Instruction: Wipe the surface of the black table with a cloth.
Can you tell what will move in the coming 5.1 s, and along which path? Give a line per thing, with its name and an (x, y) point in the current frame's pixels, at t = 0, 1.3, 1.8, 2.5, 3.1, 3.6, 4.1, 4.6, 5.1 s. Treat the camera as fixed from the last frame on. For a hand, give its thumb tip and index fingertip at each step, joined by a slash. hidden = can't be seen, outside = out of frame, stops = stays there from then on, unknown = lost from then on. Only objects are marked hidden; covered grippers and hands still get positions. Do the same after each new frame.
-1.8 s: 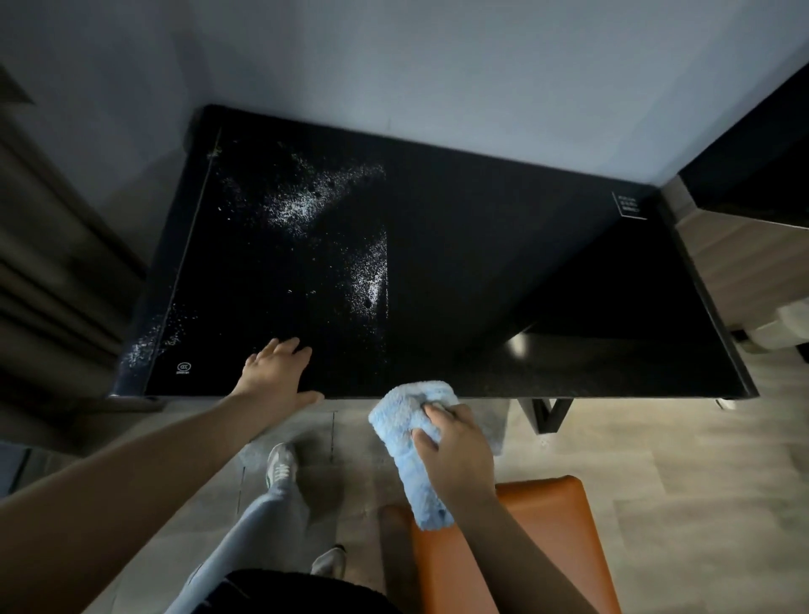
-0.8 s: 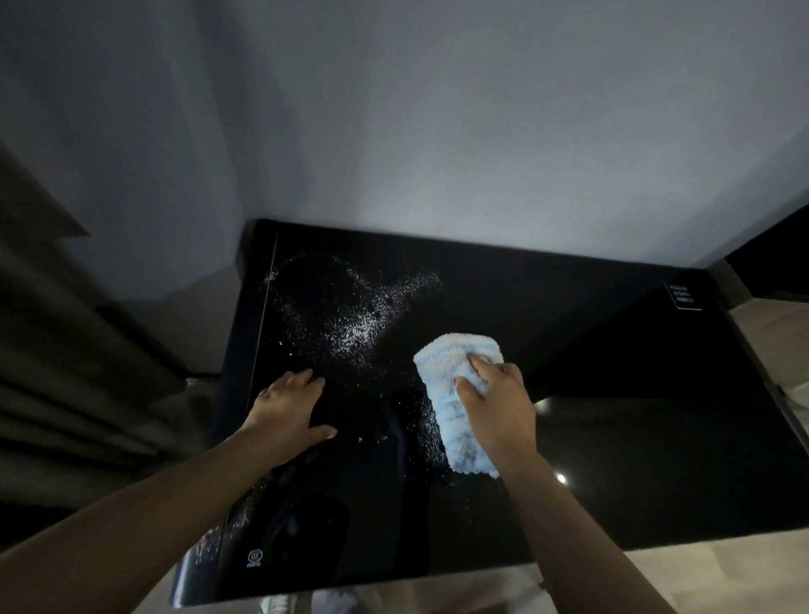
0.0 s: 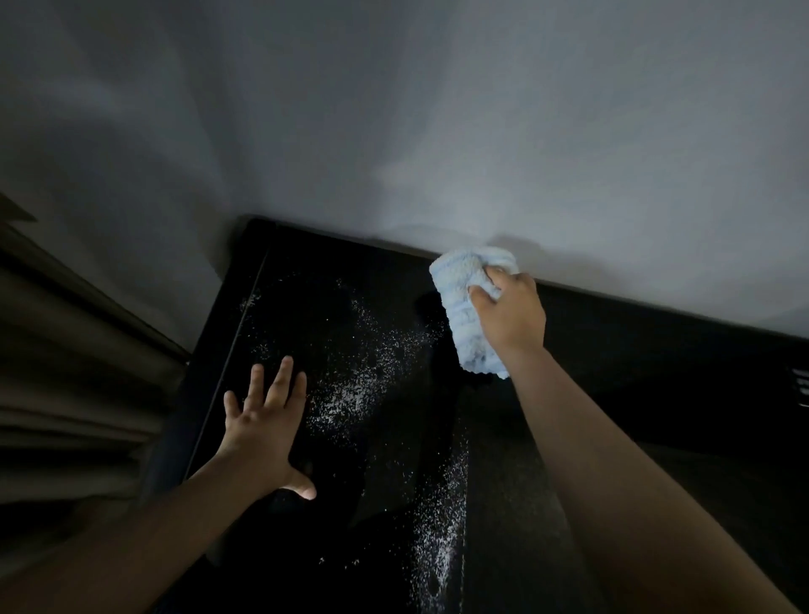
light blue cloth: (473, 308) (461, 332) (458, 376) (457, 437) (450, 493) (445, 557) outside outside outside
left hand: (319, 496)/(298, 370) (321, 498)/(298, 371) (317, 498)/(299, 372) (322, 499)/(298, 395) outside/(293, 482) outside/(292, 482) outside/(291, 483) stops
right hand: (477, 283)/(488, 263) (462, 314)/(470, 302) (456, 356)/(468, 339) (452, 420)/(468, 395) (448, 476)/(466, 448) (444, 542)/(462, 508) outside/(460, 595) outside outside

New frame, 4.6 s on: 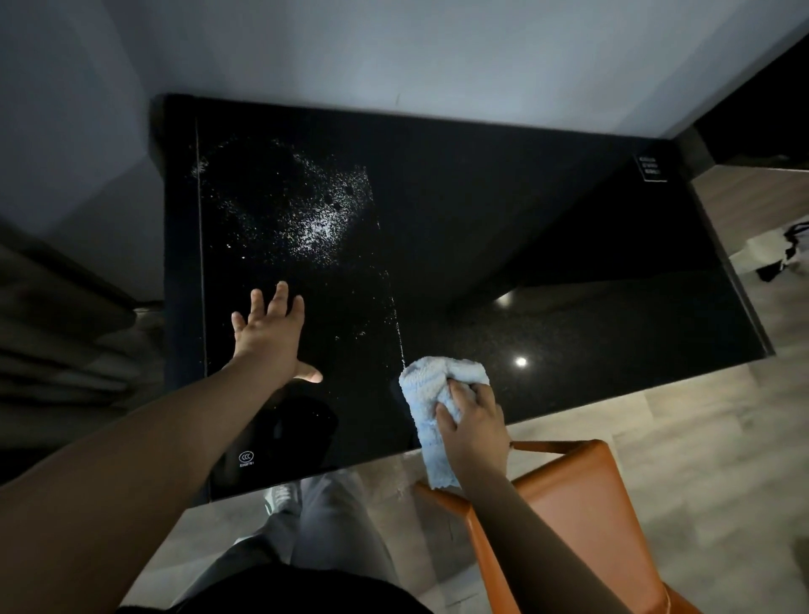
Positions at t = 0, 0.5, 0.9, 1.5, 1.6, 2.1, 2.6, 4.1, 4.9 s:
light blue cloth: (442, 414) (449, 458) (452, 408) (404, 202) (392, 179) (357, 121) (358, 134) (371, 220) (378, 286)
left hand: (322, 378)/(298, 293) (322, 380)/(299, 292) (322, 379)/(299, 290) (299, 290)/(256, 218) (295, 287)/(248, 210) (291, 297)/(241, 218) (292, 299)/(242, 219) (280, 320)/(245, 250) (266, 397)/(253, 314)
right hand: (441, 404)/(453, 376) (450, 445)/(462, 418) (454, 393)/(470, 363) (403, 180)/(414, 158) (392, 158)/(400, 137) (350, 100)/(357, 85) (349, 114)/(357, 99) (362, 204)/(370, 188) (369, 275)/(381, 253)

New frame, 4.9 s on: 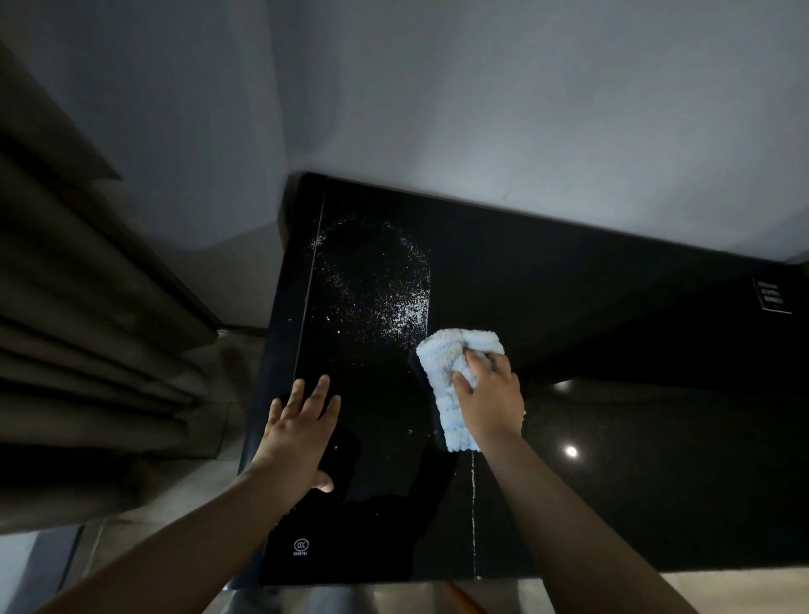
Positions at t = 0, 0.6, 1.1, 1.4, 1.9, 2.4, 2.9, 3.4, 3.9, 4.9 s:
light blue cloth: (460, 385) (456, 447) (449, 511) (447, 541) (446, 581) outside outside outside (511, 545) (450, 235)
left hand: (331, 482)/(336, 390) (328, 482)/(335, 390) (327, 482)/(335, 389) (327, 483)/(336, 389) (328, 484)/(337, 390) (328, 485)/(337, 390) (329, 485)/(336, 390) (328, 485)/(337, 390) (324, 479)/(330, 394) (342, 351)/(327, 281)
right hand: (454, 373)/(468, 350) (454, 437)/(470, 412) (451, 496)/(472, 466) (449, 525)/(473, 494) (448, 565)/(473, 532) (448, 596)/(471, 560) outside/(494, 587) (500, 592)/(531, 564) (525, 528)/(557, 498) (449, 216)/(459, 199)

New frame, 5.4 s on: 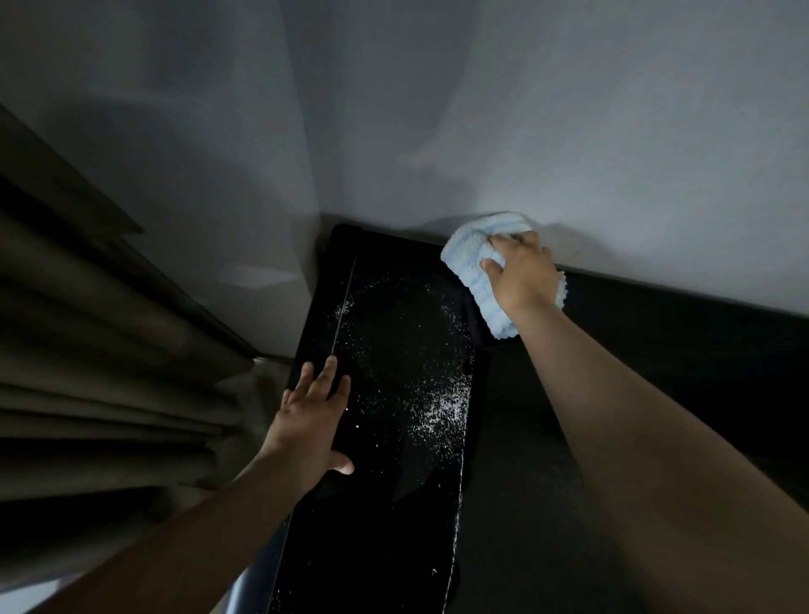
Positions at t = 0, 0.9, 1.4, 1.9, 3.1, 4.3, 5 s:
light blue cloth: (494, 271) (488, 314) (483, 354) (480, 403) (472, 513) outside outside
left hand: (355, 461)/(347, 367) (356, 465)/(350, 369) (355, 465)/(347, 369) (337, 535)/(340, 437) (312, 608)/(331, 480) stops
right hand: (487, 259)/(497, 236) (477, 304)/(484, 282) (474, 343)/(483, 317) (470, 393)/(482, 365) (461, 508)/(475, 470) outside outside

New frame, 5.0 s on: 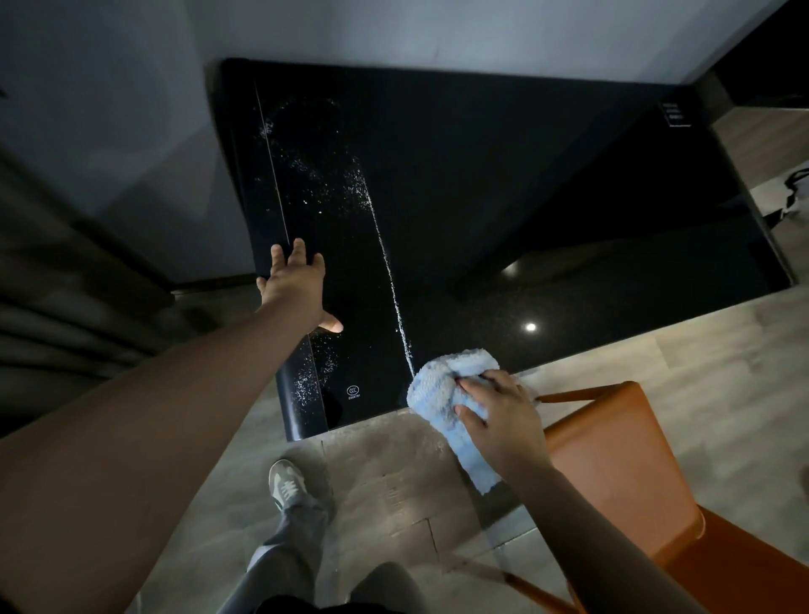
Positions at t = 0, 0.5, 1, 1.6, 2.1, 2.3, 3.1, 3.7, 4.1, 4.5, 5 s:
light blue cloth: (461, 411) (480, 326) (444, 236) (397, 109) (361, 58) (356, 57) (353, 65) (362, 97) (370, 120) (378, 144) (389, 187)
left hand: (339, 328)/(316, 250) (339, 327)/(314, 251) (337, 326)/(310, 253) (337, 254)/(283, 190) (337, 256)/(279, 192) (336, 255)/(279, 190) (338, 255)/(280, 188) (338, 259)/(279, 191) (336, 259)/(279, 192) (336, 258)/(279, 192) (327, 263)/(269, 200)
right hand: (459, 404)/(463, 377) (484, 310)/(494, 281) (443, 215)/(451, 190) (390, 91)/(388, 67) (353, 53)/(344, 31) (345, 57)/(335, 36) (316, 71)/(334, 72) (331, 111)/(343, 96) (339, 137)/(350, 121) (347, 162)/(357, 145) (359, 205)/(369, 192)

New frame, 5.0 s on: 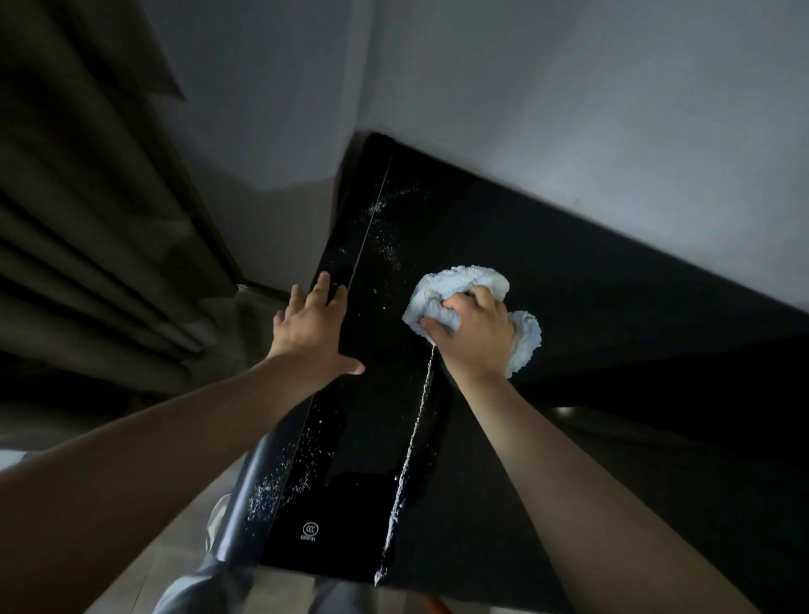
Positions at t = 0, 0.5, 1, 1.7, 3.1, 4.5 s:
light blue cloth: (466, 315) (458, 369) (443, 430) (425, 515) outside (492, 236)
left hand: (361, 367)/(340, 278) (328, 478)/(338, 374) (321, 490)/(329, 384) (320, 495)/(327, 384) (320, 497)/(328, 383) (370, 327)/(354, 258)
right hand: (426, 319)/(444, 309) (413, 377)/(435, 366) (399, 438)/(422, 426) (379, 524)/(404, 513) outside (477, 227)/(490, 218)

